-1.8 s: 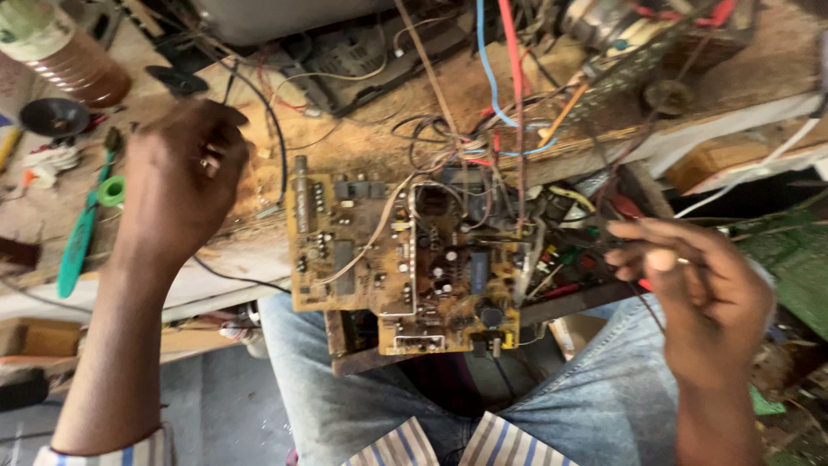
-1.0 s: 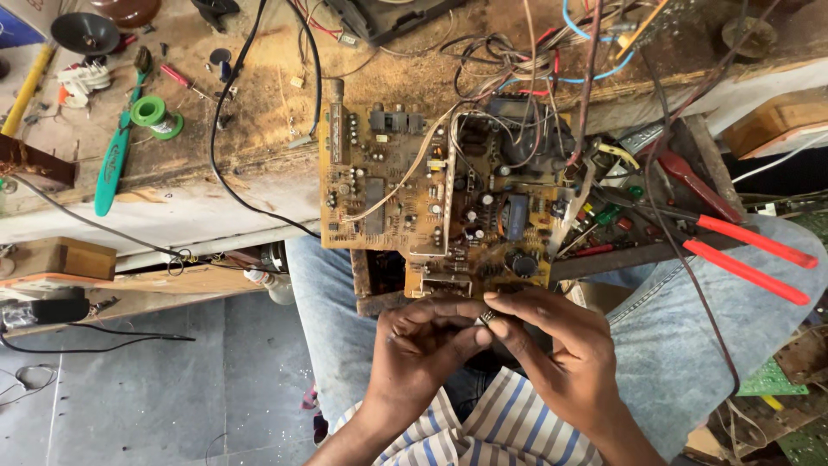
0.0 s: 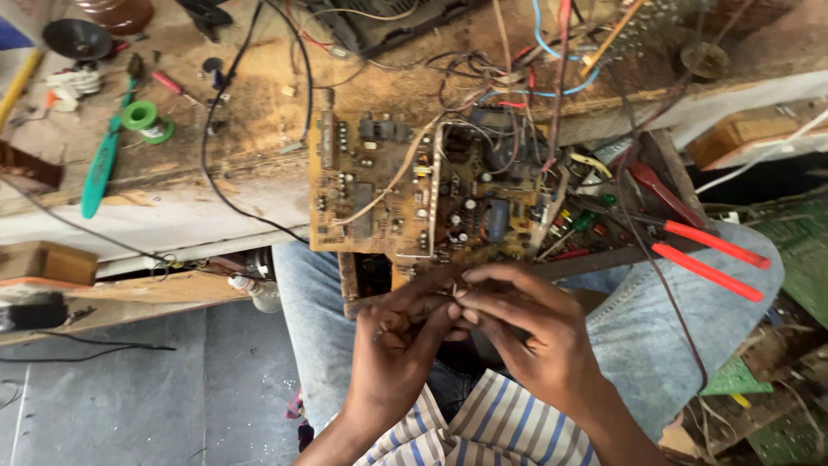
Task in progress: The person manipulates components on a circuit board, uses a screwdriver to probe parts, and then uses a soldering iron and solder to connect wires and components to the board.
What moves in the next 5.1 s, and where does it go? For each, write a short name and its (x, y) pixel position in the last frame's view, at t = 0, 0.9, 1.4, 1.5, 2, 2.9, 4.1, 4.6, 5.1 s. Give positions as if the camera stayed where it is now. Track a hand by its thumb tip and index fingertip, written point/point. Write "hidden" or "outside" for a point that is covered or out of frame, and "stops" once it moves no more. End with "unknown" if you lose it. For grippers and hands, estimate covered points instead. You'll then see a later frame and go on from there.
cream-handled needle-nose pliers: (589, 164) (589, 164) (589, 158) (601, 151) (598, 190) (730, 177) (504, 273) (503, 279) (501, 281)
left hand: (453, 310)/(454, 271) (468, 321)/(474, 306) (468, 313)/(462, 291) (467, 314)/(464, 291) (467, 315)/(460, 297) (457, 309)/(460, 289) (448, 307)/(459, 291) (446, 310)/(459, 295) (449, 315)/(459, 301)
right hand: (472, 316)/(462, 295) (595, 188)/(608, 187) (596, 161)/(604, 156) (612, 149)/(607, 148) (616, 185)/(600, 192) (775, 152)/(746, 157) (520, 262)/(500, 248) (519, 266)/(502, 255) (518, 270)/(506, 261)

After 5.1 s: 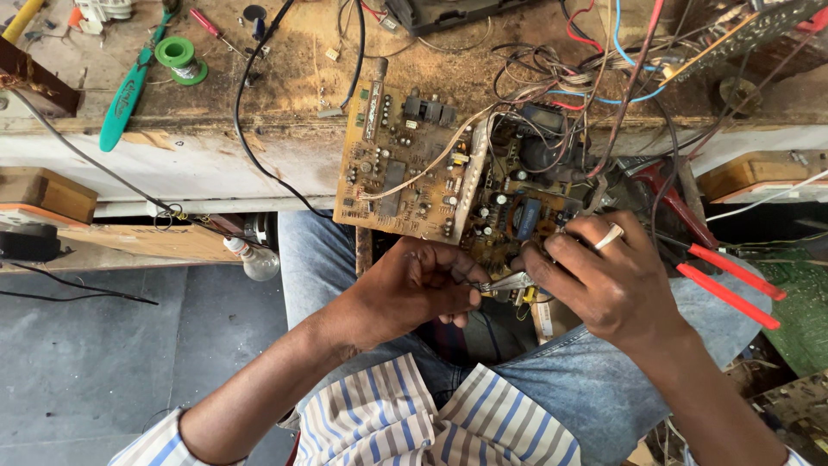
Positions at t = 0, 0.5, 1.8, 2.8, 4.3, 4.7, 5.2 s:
cream-handled needle-nose pliers: (530, 274) (539, 274) (541, 273) (575, 272) (574, 281) (578, 283) (683, 261)
right hand: (548, 266)/(536, 257) (533, 262)/(539, 248) (544, 261)/(537, 245) (553, 263)/(545, 243) (539, 273)/(534, 253) (543, 268)/(537, 243) (629, 243)/(623, 224)

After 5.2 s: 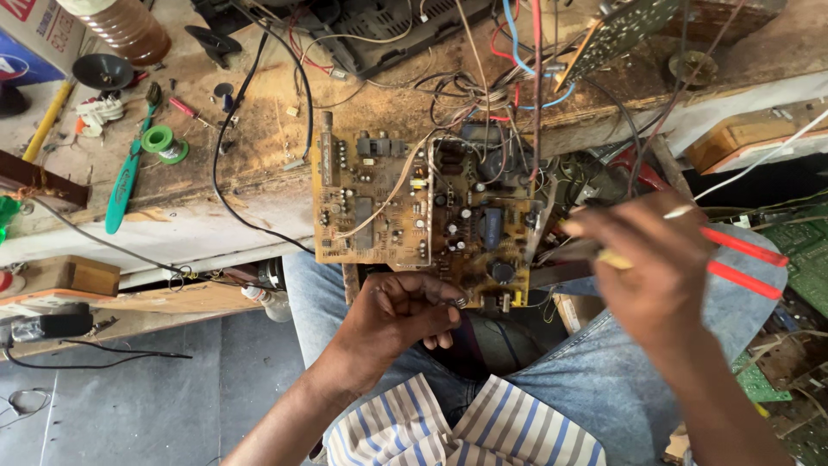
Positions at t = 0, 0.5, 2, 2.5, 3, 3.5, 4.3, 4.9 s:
yellow-brown circuit board: (428, 211) (428, 211) (376, 204) (378, 212) (343, 210) stops
cream-handled needle-nose pliers: (608, 252) (586, 233) hidden (569, 247) stops
left hand: (451, 315)/(460, 298) (452, 316)/(457, 315) (361, 197)/(348, 206) (371, 192)/(348, 206) (331, 181)/(308, 195) (331, 182)/(313, 193) (326, 177)/(314, 177) (325, 179)/(313, 195)
right hand: (594, 236)/(583, 219) (583, 236)/(591, 202) (505, 240)/(509, 219) (443, 224)/(440, 194) (462, 269)/(474, 187) (448, 267)/(459, 182) (447, 261)/(466, 184) (441, 257)/(457, 185)

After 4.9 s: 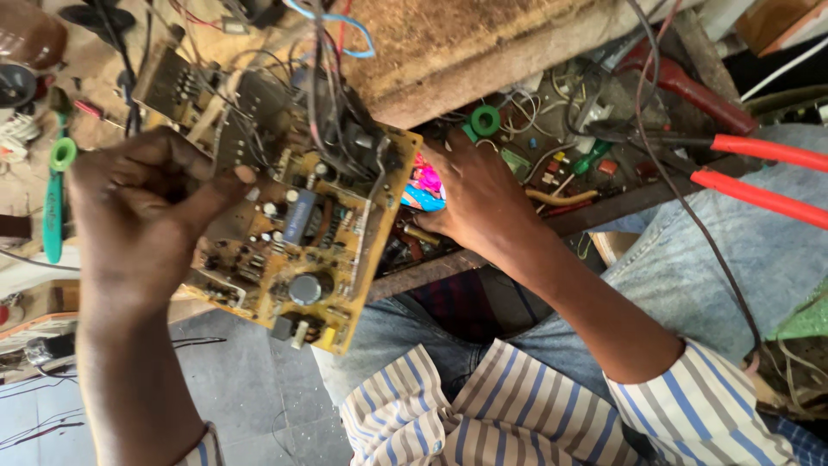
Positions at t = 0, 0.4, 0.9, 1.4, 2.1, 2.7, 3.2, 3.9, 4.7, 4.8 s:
yellow-brown circuit board: (265, 201) (326, 205) (349, 193) (384, 195) (387, 188) (373, 196) stops
small transistor with metal legs: hidden hidden hidden hidden hidden (348, 298) (387, 295) (406, 306) (413, 302) (413, 302)
small round flux tin: hidden hidden outside outside outside outside (504, 258) (431, 320) (424, 331) (425, 329)
left hand: (232, 170)/(218, 194) (306, 186)/(278, 214) (337, 193)/(318, 222) (315, 242)/(340, 246) (356, 270)/(366, 245) (350, 317)/(307, 281) (388, 314)/(387, 289) (411, 318)/(406, 302) stops
right hand: (420, 223)/(422, 137) (417, 192)/(407, 164) (470, 192)/(466, 158) (495, 150)/(496, 138) (683, 82)/(682, 36) outside (512, 302)/(515, 212) (439, 363)/(434, 279) (431, 374)/(426, 285) (433, 372)/(428, 284)

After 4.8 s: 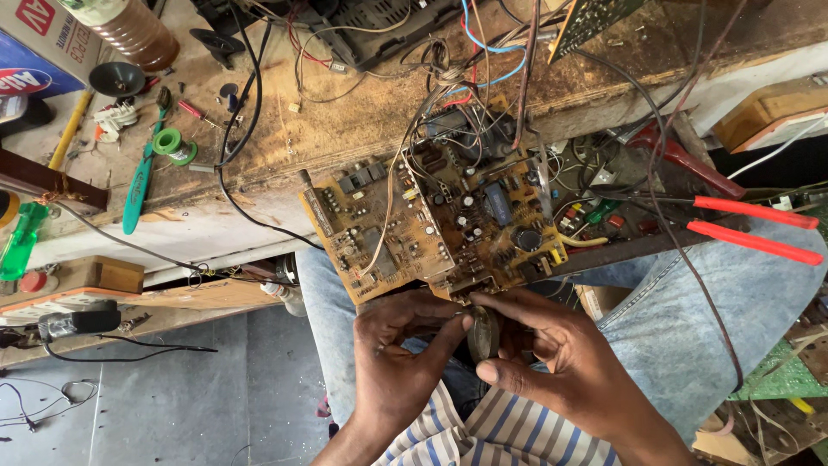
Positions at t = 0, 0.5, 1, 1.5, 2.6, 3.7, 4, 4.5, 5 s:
yellow-brown circuit board: (432, 217) (432, 217) (432, 217) (432, 217) (439, 217) (375, 210) stops
small transistor with metal legs: (467, 312) (468, 310) (443, 295) (447, 297) hidden (350, 214) (346, 222) (375, 223) hidden
small round flux tin: (483, 334) (486, 335) (544, 286) (575, 74) (553, 88) hidden hidden hidden hidden
left hand: (465, 321)/(462, 315) (465, 321)/(460, 313) (439, 304)/(433, 294) (438, 309)/(442, 285) (455, 312)/(478, 294) (306, 278)/(333, 254) (312, 283)/(333, 261) (321, 294)/(341, 262) (319, 291)/(344, 266)
right hand: (485, 375)/(475, 300) (489, 374)/(479, 299) (542, 334)/(534, 264) (569, 102)/(592, 51) (484, 264)/(484, 252) (354, 213)/(351, 198) (352, 227)/(345, 204) (411, 266)/(396, 213) (374, 243)/(346, 222)

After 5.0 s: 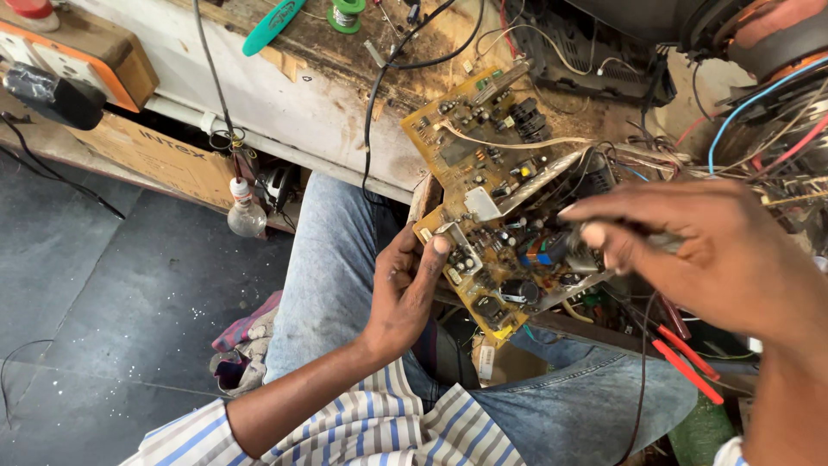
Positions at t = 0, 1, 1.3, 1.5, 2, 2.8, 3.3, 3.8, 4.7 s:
yellow-brown circuit board: (505, 197) (507, 204) (510, 208) (512, 200) (513, 193) (521, 194) (522, 196) (521, 195) (512, 246)
left hand: (441, 242)/(455, 231) (455, 254)/(466, 241) (457, 252)/(465, 238) (464, 249)/(472, 245) (470, 240)/(478, 227) (479, 244)/(484, 237) (479, 247)/(485, 241) (478, 251)/(484, 244) (496, 322)/(503, 320)
right hand: (589, 240)/(561, 208) (552, 215)/(552, 197) (555, 214)/(556, 200) (553, 211)/(561, 194) (549, 205)/(554, 185) (552, 206)/(552, 188) (551, 208)/(552, 189) (545, 200)/(574, 198) (624, 285)/(606, 271)

